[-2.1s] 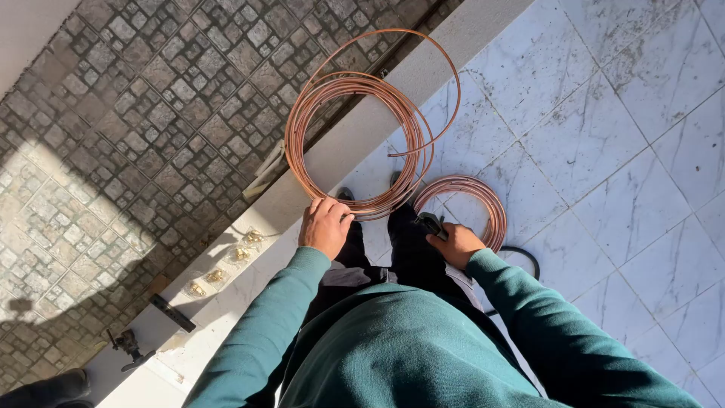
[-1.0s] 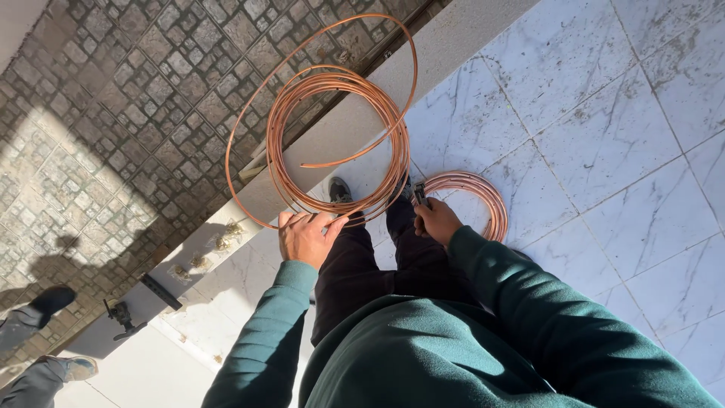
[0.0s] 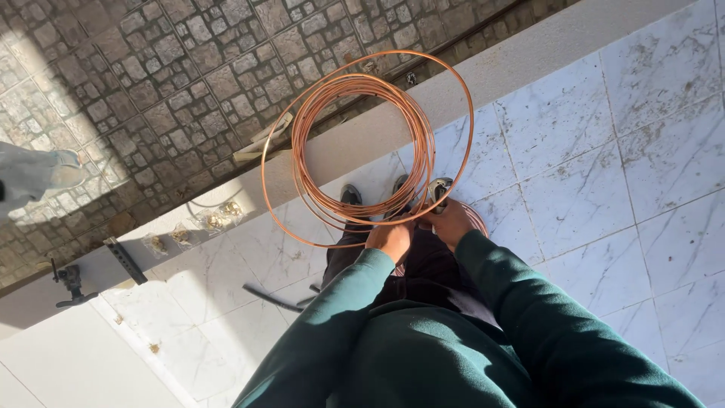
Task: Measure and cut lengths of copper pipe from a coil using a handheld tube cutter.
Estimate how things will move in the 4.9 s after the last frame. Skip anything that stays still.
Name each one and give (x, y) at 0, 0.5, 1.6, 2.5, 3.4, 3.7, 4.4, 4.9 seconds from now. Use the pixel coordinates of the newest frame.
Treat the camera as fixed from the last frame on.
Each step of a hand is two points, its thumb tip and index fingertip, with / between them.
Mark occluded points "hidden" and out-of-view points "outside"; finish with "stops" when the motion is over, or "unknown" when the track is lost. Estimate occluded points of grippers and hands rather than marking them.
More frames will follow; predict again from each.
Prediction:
handheld tube cutter: (439, 195) (452, 204) (444, 211) (447, 215) (413, 197) (413, 204) (431, 214) (435, 219)
left hand: (411, 224)/(408, 224) (423, 210)/(413, 219) (423, 208)/(415, 199) (425, 209)/(415, 200) (426, 226)/(421, 226) (423, 219)/(408, 212) (427, 218)/(411, 200) (426, 217)/(412, 207)
right hand: (418, 210)/(418, 207) (450, 213)/(458, 219) (448, 225)/(450, 209) (458, 208)/(467, 230) (413, 203)/(403, 182) (404, 175)/(410, 169) (434, 227)/(437, 217) (433, 249)/(448, 243)

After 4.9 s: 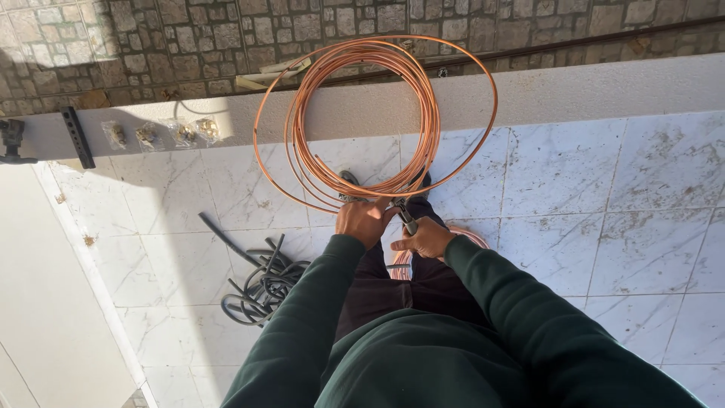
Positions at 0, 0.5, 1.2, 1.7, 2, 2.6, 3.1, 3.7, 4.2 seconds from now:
handheld tube cutter: (406, 218) (383, 182) (394, 209) (413, 221) (385, 187) (392, 207) (387, 194) (401, 224) (398, 190)
left hand: (397, 211)/(387, 196) (388, 216)/(386, 211) (388, 218)/(381, 203) (391, 215)/(383, 207) (390, 217)/(380, 210) (390, 219)/(383, 204) (388, 219)/(378, 187) (391, 219)/(391, 195) (393, 221)/(383, 190)
right hand: (392, 246)/(409, 246) (373, 180)/(383, 165) (388, 218)/(388, 208) (411, 241)/(421, 232) (372, 179)/(388, 166) (385, 225)/(387, 211) (377, 181)/(384, 174) (394, 248)/(417, 246) (391, 188)/(398, 175)

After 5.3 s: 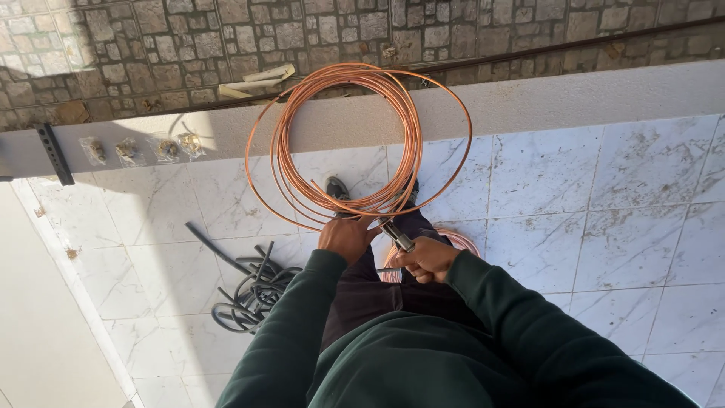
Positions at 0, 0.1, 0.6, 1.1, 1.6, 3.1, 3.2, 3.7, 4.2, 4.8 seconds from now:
large copper pipe coil: (348, 138) (349, 138) (347, 133) (347, 138) (346, 138) (346, 138) (348, 137) (350, 157) (370, 228) (370, 228)
handheld tube cutter: (397, 236) (402, 229) (371, 197) (384, 219) (367, 188) (370, 189) (367, 180) (424, 260) (447, 180) (509, 208)
cut length of copper pipe: hidden hidden hidden hidden hidden (439, 88) (434, 108) (368, 182) (441, 245) (498, 280)
left hand: (380, 227)/(374, 210) (383, 227)/(376, 218) (378, 226)/(366, 211) (378, 230)/(370, 220) (376, 229)/(363, 208) (380, 240)/(374, 233) (378, 246)/(375, 244) (328, 297)/(324, 288) (314, 281)/(315, 271) (331, 190)/(301, 199)
right hand: (403, 259)/(416, 259) (405, 255)/(414, 257) (351, 190)/(367, 186) (374, 234)/(373, 228) (357, 192)/(370, 192) (363, 199)/(365, 182) (358, 194)/(359, 176) (403, 253)/(417, 247) (428, 189)/(438, 176) (479, 199)/(484, 190)

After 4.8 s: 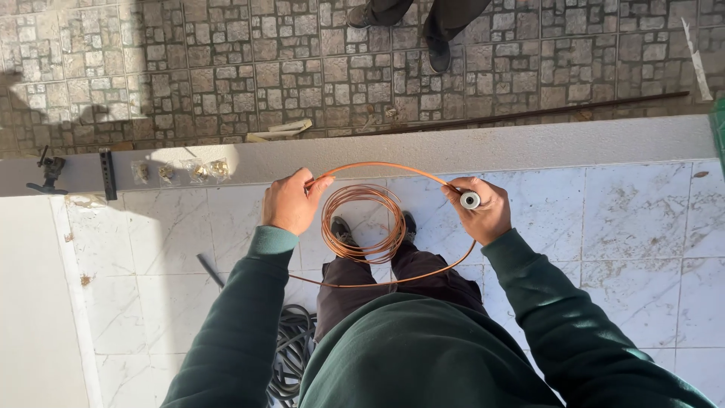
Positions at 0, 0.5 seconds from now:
handheld tube cutter: (469, 201) (507, 164)
cut length of copper pipe: (462, 258) (485, 222)
left hand: (332, 181)/(309, 189) (335, 153)/(320, 141)
right hand: (446, 193)/(450, 187) (474, 160)/(482, 157)

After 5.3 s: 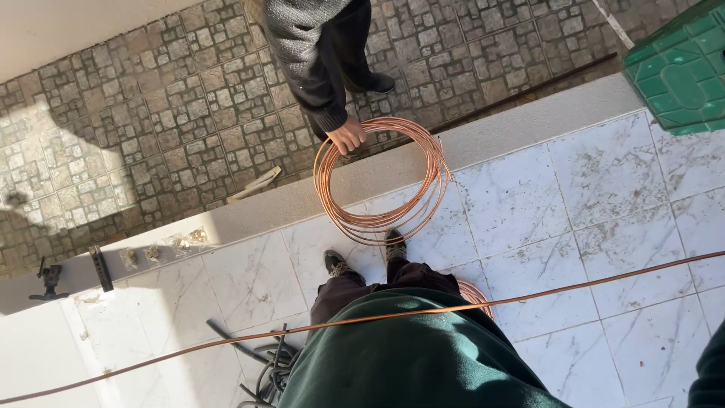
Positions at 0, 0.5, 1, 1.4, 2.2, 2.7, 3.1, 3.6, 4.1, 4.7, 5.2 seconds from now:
handheld tube cutter: hidden hidden hidden (409, 290) (436, 306) (438, 240) (431, 212) (449, 209) (469, 187) (478, 188) (461, 204)
cut length of copper pipe: hidden hidden (406, 296) (404, 286) (437, 274) (442, 221) (433, 197) (452, 191) (475, 175) (484, 171) (461, 184)

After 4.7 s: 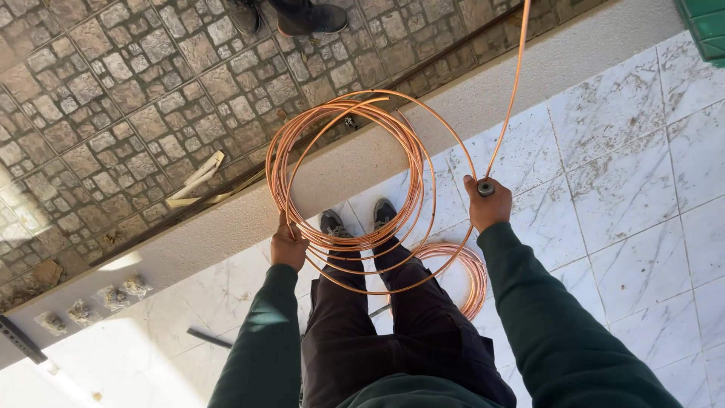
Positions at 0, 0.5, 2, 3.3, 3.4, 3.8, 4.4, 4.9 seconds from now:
large copper pipe coil: (351, 178) (351, 179) (350, 212) (373, 243) (373, 243) (367, 235) (358, 217) (366, 210)
handheld tube cutter: (485, 188) (465, 211) (391, 323) (325, 333) (330, 337) (345, 334) (363, 331) (405, 307)
cut length of copper pipe: (492, 165) (463, 184) (370, 278) (304, 331) (308, 333) (360, 362) (364, 314) (375, 326)
left hand: (303, 239)/(297, 235) (306, 195)/(285, 187) (212, 198)/(241, 209) (141, 195)/(210, 230) (136, 185)/(207, 224) (161, 175)/(207, 221) (142, 181)/(196, 224) (143, 166)/(188, 209)
right hand: (461, 181)/(469, 196) (456, 205)/(468, 211) (384, 323)/(398, 310) (317, 341)/(329, 326) (317, 341)/(331, 330) (347, 342)/(341, 327) (384, 304)/(385, 309) (391, 295)/(402, 302)

